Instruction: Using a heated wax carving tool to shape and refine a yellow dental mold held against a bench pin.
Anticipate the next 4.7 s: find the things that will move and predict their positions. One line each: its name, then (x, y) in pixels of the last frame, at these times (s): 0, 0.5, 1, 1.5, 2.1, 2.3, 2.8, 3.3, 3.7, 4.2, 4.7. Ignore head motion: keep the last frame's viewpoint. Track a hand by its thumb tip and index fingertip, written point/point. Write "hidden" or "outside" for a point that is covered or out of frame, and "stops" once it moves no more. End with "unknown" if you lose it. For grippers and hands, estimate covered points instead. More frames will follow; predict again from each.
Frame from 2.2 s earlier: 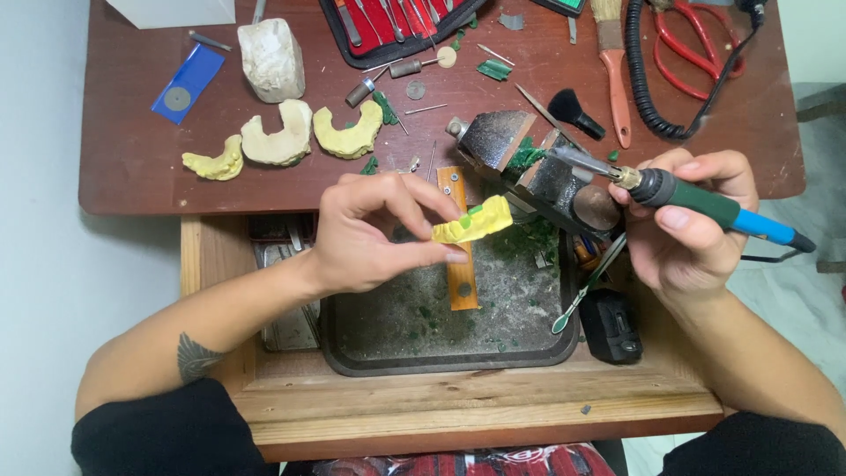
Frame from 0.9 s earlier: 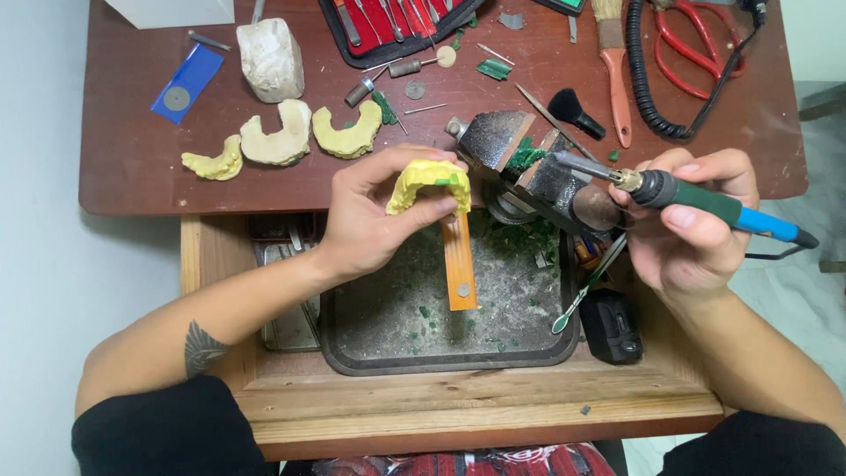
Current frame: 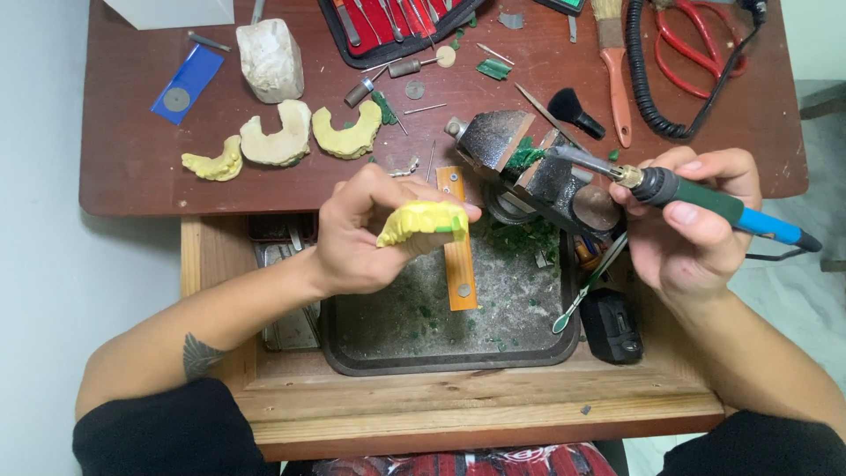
yellow dental mold with green wax: (426, 221) (425, 236) (433, 232) (449, 232) (453, 228) (463, 221) (475, 207) (474, 210) (472, 204) stops
blue and green heated wax tool: (689, 196) (688, 196) (690, 199) (688, 201) (686, 203) (686, 201) (683, 199) (679, 199) (678, 197) (680, 198) (671, 214)
left hand: (450, 246)/(416, 214) (441, 252)/(416, 233) (451, 247)/(428, 221) (462, 244)/(481, 211) (455, 214)/(472, 198) (470, 214)/(475, 190) (484, 217)/(470, 183) (483, 222)/(475, 185) (477, 219)/(475, 178) (475, 215)/(467, 171) (479, 222)/(468, 177)
right hand: (674, 212)/(690, 177) (673, 212)/(686, 177) (672, 213)/(681, 179) (671, 215)/(683, 189) (670, 218)/(680, 187) (670, 214)/(682, 180) (661, 212)/(683, 183) (658, 208)/(679, 182) (657, 208)/(678, 182) (659, 208)/(677, 182) (649, 228)/(664, 199)

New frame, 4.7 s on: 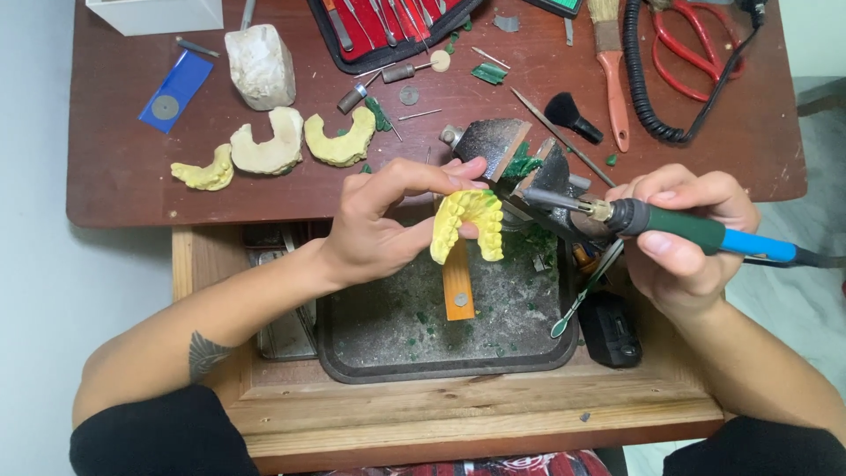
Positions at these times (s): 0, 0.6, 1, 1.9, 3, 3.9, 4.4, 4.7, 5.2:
blue and green heated wax tool: (670, 223) (658, 229) (655, 228) (657, 226) (671, 222) (681, 209) (681, 209) (678, 221) (656, 236)
left hand: (475, 233)/(462, 189) (475, 229)/(457, 196) (474, 229)/(459, 197) (473, 230)/(457, 197) (470, 232)/(459, 184) (466, 223)/(460, 176) (458, 207)/(462, 169) stops
right hand: (648, 237)/(663, 207) (631, 242)/(649, 212) (632, 242)/(646, 210) (632, 239)/(650, 207) (650, 233)/(666, 206) (660, 217)/(681, 196) (656, 215)/(680, 194) (657, 231)/(678, 206) (629, 250)/(648, 219)

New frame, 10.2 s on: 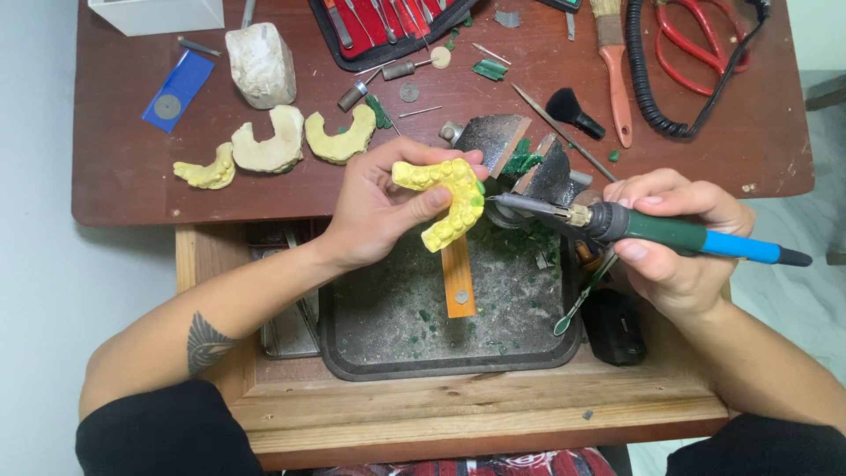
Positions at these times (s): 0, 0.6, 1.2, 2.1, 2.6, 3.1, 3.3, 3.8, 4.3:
right hand: (623, 248)/(646, 211) (620, 246)/(646, 209) (621, 248)/(646, 211) (634, 247)/(653, 211) (607, 265)/(635, 220) stops

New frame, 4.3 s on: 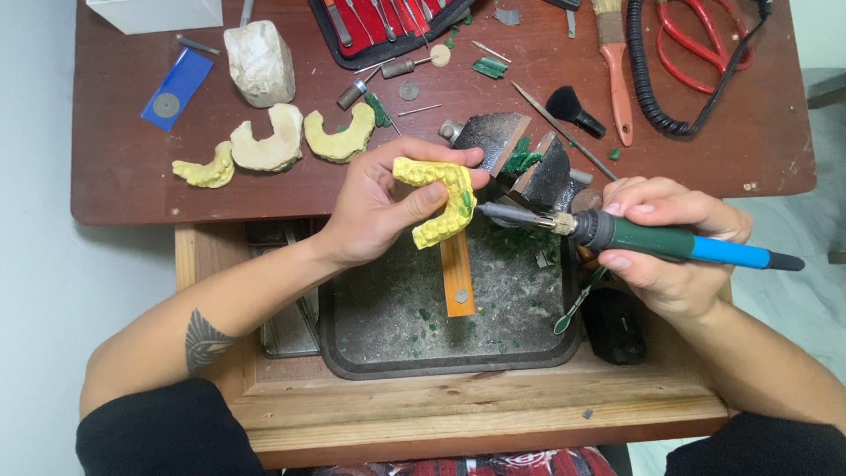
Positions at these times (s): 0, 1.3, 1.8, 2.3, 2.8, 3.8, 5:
yellow dental mold with green wax: (452, 197) (462, 192) (487, 196) (483, 211) stops
blue and green heated wax tool: (640, 238) (696, 198) (699, 210) (689, 211) (690, 209) (689, 209) (674, 238)
left hand: (448, 191)/(462, 163) (450, 202)/(451, 153) (494, 208)/(487, 161) (482, 227)/(466, 189) (482, 227)/(468, 188) (479, 224)/(467, 184) (473, 226)/(460, 186)
right hand: (606, 262)/(636, 217) (674, 209)/(697, 177) (673, 219)/(705, 193) (667, 213)/(696, 192) (666, 217)/(696, 191) (664, 218)/(693, 192) (642, 246)/(674, 219)

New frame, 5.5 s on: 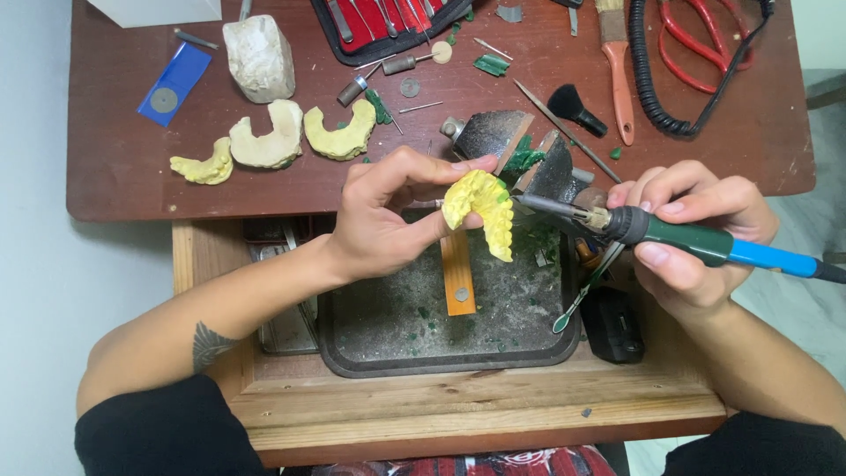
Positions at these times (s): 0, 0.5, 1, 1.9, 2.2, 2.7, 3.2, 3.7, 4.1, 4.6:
blue and green heated wax tool: (675, 237) (677, 236) (676, 237) (675, 238) (676, 237) (679, 234) (679, 234) (699, 220) (693, 216) (690, 214)
left hand: (475, 224)/(462, 183) (475, 223)/(462, 183) (475, 224)/(462, 183) (474, 225)/(463, 182) (474, 225)/(460, 184) (473, 225)/(459, 184) (476, 222)/(465, 181) (475, 219)/(462, 166) (475, 211)/(471, 173) (475, 209)/(474, 167)
right hand: (643, 246)/(674, 219) (644, 245)/(677, 217) (643, 245)/(675, 217) (644, 246)/(675, 218) (643, 244)/(676, 217) (645, 243)/(678, 215) (644, 242)/(677, 217) (674, 228)/(704, 202) (663, 219)/(698, 196) (660, 215)/(692, 197)

